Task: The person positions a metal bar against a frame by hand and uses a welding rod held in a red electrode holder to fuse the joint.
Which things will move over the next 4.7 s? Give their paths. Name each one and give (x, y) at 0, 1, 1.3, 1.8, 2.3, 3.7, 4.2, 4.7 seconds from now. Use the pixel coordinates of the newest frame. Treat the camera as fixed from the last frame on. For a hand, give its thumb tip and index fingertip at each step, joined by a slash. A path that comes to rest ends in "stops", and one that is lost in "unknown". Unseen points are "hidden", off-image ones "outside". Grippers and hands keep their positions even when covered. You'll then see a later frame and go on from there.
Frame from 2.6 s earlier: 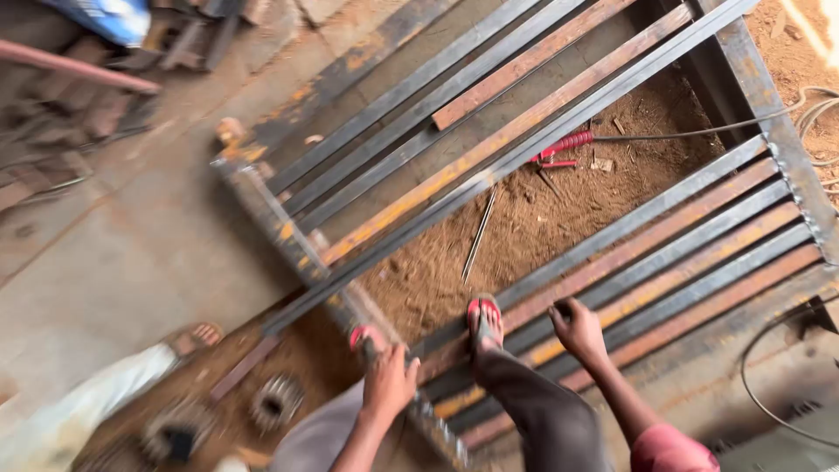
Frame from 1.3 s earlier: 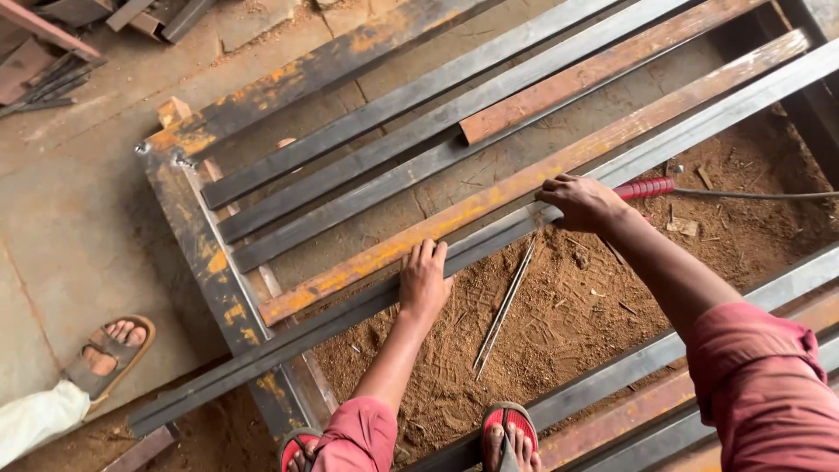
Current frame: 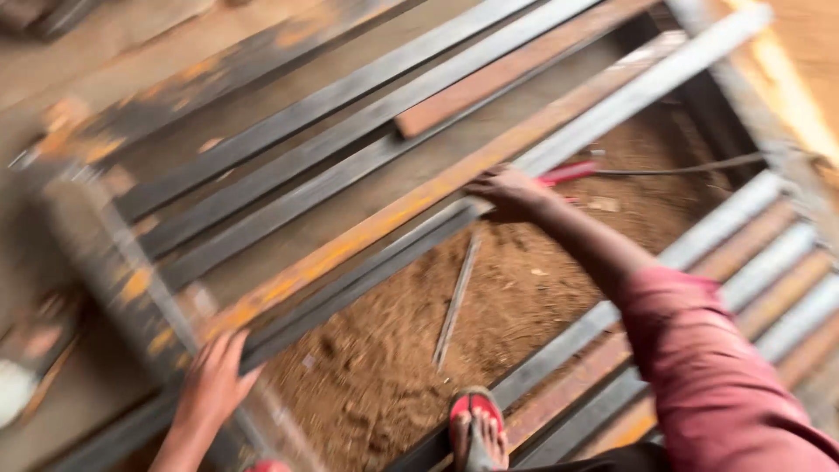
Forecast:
long grey metal bar: (461, 212) (468, 206) (472, 204) (463, 209) (470, 200) (482, 174) stops
red electrode holder: (561, 176) (561, 176) (561, 176) (561, 176) (561, 170) (636, 327) (601, 321) (622, 271)
welding rod: (454, 299) (454, 299) (454, 299) (454, 299) (454, 299) (469, 266) (477, 279) (463, 216)
left hand: (259, 368)/(243, 329) (269, 351)/(250, 314) (268, 348)/(250, 312) (301, 341)/(276, 298) (309, 323)/(295, 289) (468, 277)/(461, 274) (461, 289)/(462, 296) (463, 222)/(459, 223)
right hand: (485, 220)/(464, 190) (482, 221)/(464, 189) (485, 220)/(464, 186) (655, 141)/(680, 136) (547, 203)/(540, 172) (591, 392)/(593, 347) (573, 350)/(587, 327) (568, 290)/(573, 274)

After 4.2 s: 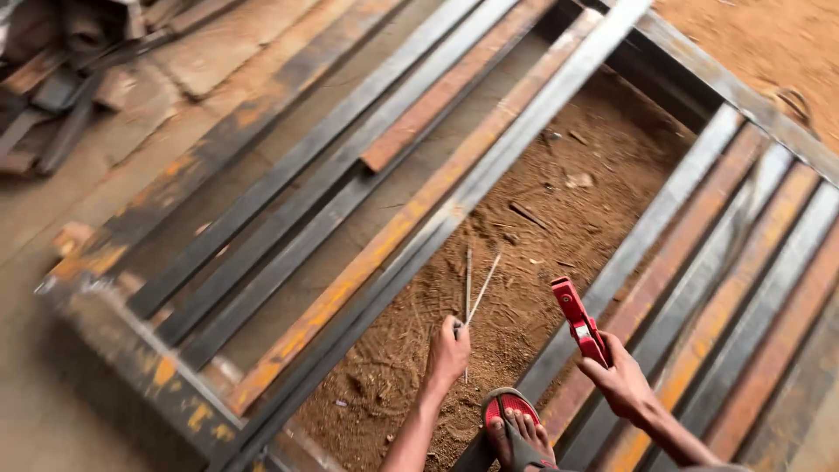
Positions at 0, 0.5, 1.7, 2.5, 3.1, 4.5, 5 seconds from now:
red electrode holder: (583, 330) (569, 281) (545, 316) (554, 355) (590, 357) (619, 331) (455, 383)
welding rod: (472, 312) (430, 263) (420, 278) (425, 291) (500, 245) (511, 266) (376, 341)
left hand: (459, 327)/(462, 333) (431, 268)/(429, 269) (464, 282)/(461, 279) (484, 323)/(470, 312) (463, 281)/(450, 251) (423, 194)/(382, 163) (278, 287)/(257, 267)
right hand: (581, 360)/(590, 333) (551, 304)/(555, 286) (527, 334)/(554, 282) (520, 350)/(564, 314) (562, 367)/(574, 329) (634, 319)/(616, 312) (465, 369)/(461, 363)

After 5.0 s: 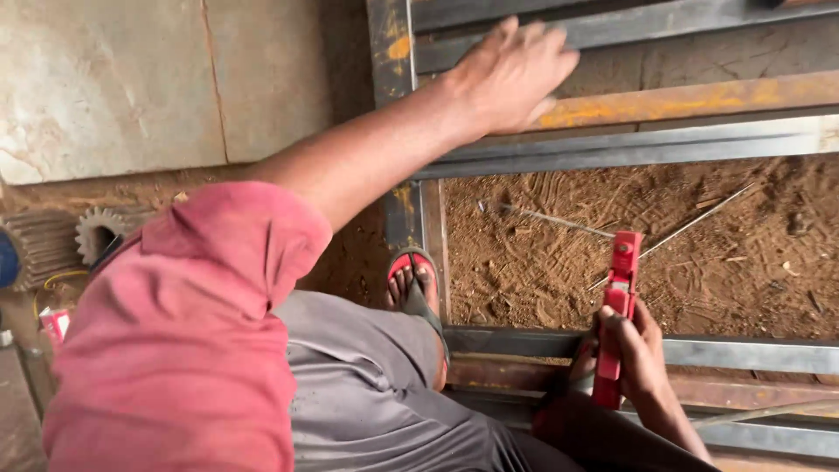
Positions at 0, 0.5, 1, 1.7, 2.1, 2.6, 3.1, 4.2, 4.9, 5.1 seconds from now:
long grey metal bar: (773, 138) (773, 138) (773, 138) (773, 138) (773, 138) (773, 138) (773, 138) (773, 138) (805, 175) (807, 184)
red electrode holder: (616, 315) (621, 309) (615, 315) (600, 321) (600, 319) (609, 319) (617, 325) (627, 333) outside outside
welding rod: (554, 220) (564, 218) (527, 221) (512, 229) (509, 227) (532, 226) (531, 218) (532, 240) outside outside
left hand: (542, 95)/(545, 60) (456, 149)/(469, 117) (443, 147)/(450, 115) (441, 148)/(450, 113) (437, 147)/(445, 113) (435, 138)/(445, 103) (442, 129)/(450, 101) (446, 130)/(451, 100) (523, 228)/(534, 180) (525, 218)/(534, 175)
right hand: (607, 314)/(605, 307) (613, 310)/(612, 301) (601, 323)/(605, 305) (585, 333)/(588, 317) (591, 326)/(591, 310) (598, 324)/(597, 312) (602, 330)/(605, 316) (610, 345)/(612, 329) outside outside

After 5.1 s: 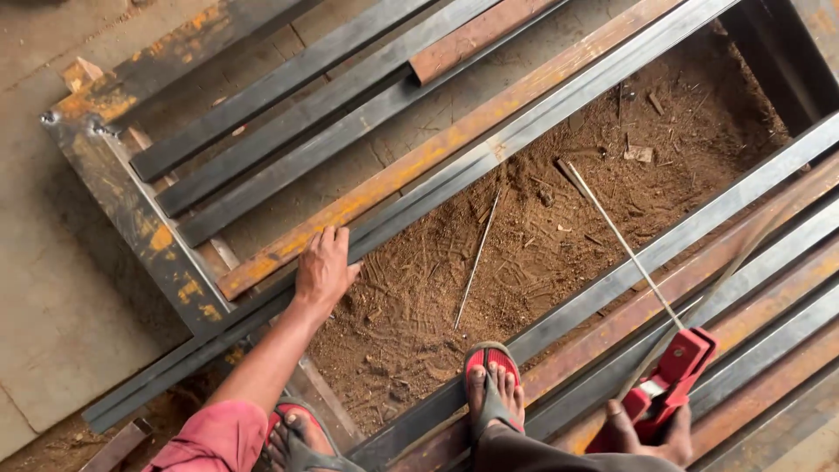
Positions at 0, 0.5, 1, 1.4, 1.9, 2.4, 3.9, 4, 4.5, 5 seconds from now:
long grey metal bar: (494, 149) (492, 153) (495, 151) (512, 151) (504, 151) (488, 160) (467, 170) stops
red electrode holder: (662, 389) (639, 393) (638, 393) (632, 387) (621, 373) (604, 368) (602, 320) stops
welding rod: (625, 245) (622, 250) (627, 244) (615, 240) (580, 239) (547, 239) (508, 208) stops
left hand: (359, 267)/(342, 232) (416, 229)/(389, 198) (420, 226)/(395, 197) (426, 229)/(402, 201) (432, 225)/(408, 198) (425, 231)/(402, 203) (432, 224)/(410, 197) stops
right hand: (614, 402)/(664, 379) (591, 404)/(640, 383) (586, 402)/(636, 383) (578, 398)/(642, 376) (571, 398)/(634, 365) (557, 393)/(613, 337) (566, 362)/(619, 303) stops

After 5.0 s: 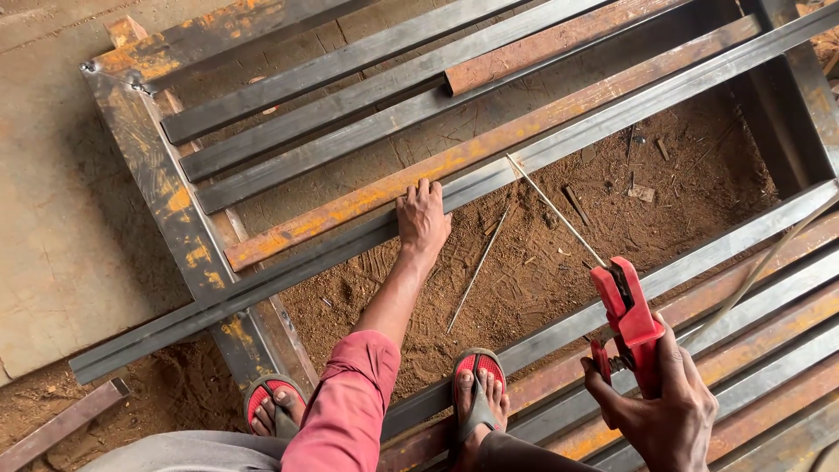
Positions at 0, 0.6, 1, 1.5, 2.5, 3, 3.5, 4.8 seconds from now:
red electrode holder: (633, 326) (633, 324) (633, 323) (645, 322) (578, 394) stops
welding rod: (557, 211) (558, 208) (561, 213) (579, 212) (558, 268) stops
left hand: (447, 217)/(431, 186) (449, 213)/(432, 181) (441, 203)/(435, 187) (447, 215)/(434, 183) (398, 240)/(375, 209) stops
right hand: (592, 364)/(654, 314) (592, 360)/(654, 310) (590, 364)/(654, 311) (601, 358)/(664, 310) (561, 405)/(573, 388) (564, 401)/(570, 384) (560, 399)/(566, 383) (544, 409)/(584, 387)

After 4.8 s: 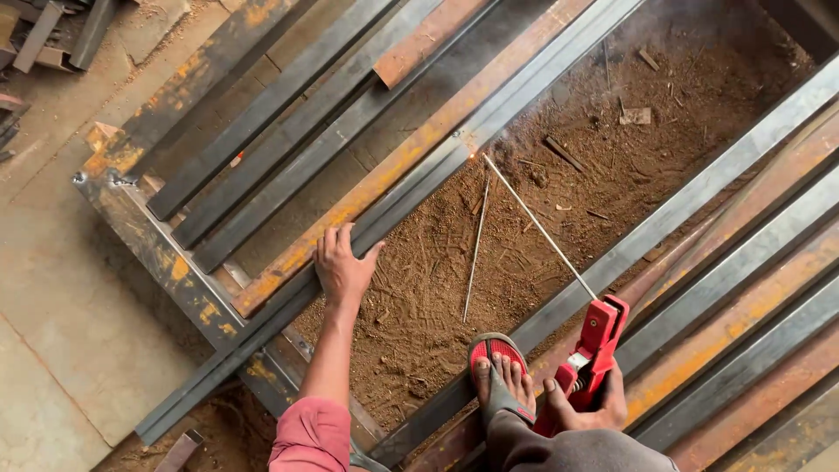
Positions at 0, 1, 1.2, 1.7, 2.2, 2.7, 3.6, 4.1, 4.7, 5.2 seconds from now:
long grey metal bar: (465, 140) (466, 137) (467, 135) (464, 135) (465, 132) (487, 125) (495, 110) (502, 104) (488, 117) (479, 124)
red electrode holder: (590, 358) (589, 348) (590, 347) (592, 344) (617, 349) (635, 348) (661, 344) (652, 343) (628, 334) (608, 329)
welding rod: (540, 227) (531, 220) (532, 218) (533, 219) (571, 206) (601, 208) (626, 198) (593, 192) (551, 193) (530, 198)
left hand: (383, 246)/(350, 227) (384, 245)/(351, 225) (384, 244)/(351, 223) (383, 244)/(350, 222) (386, 239)/(353, 218) (394, 240)/(368, 209) (408, 231)/(365, 207) (406, 224)/(365, 211) (396, 218)/(376, 205) (399, 220)/(374, 210)
right hand: (550, 381)/(596, 350) (542, 380)/(599, 343) (543, 378)/(599, 341) (543, 374)/(599, 339) (563, 370)/(621, 340) (585, 368)/(653, 345) (608, 367)/(668, 335) (594, 370)/(664, 335) (573, 367)/(639, 323) (556, 362)/(606, 316)

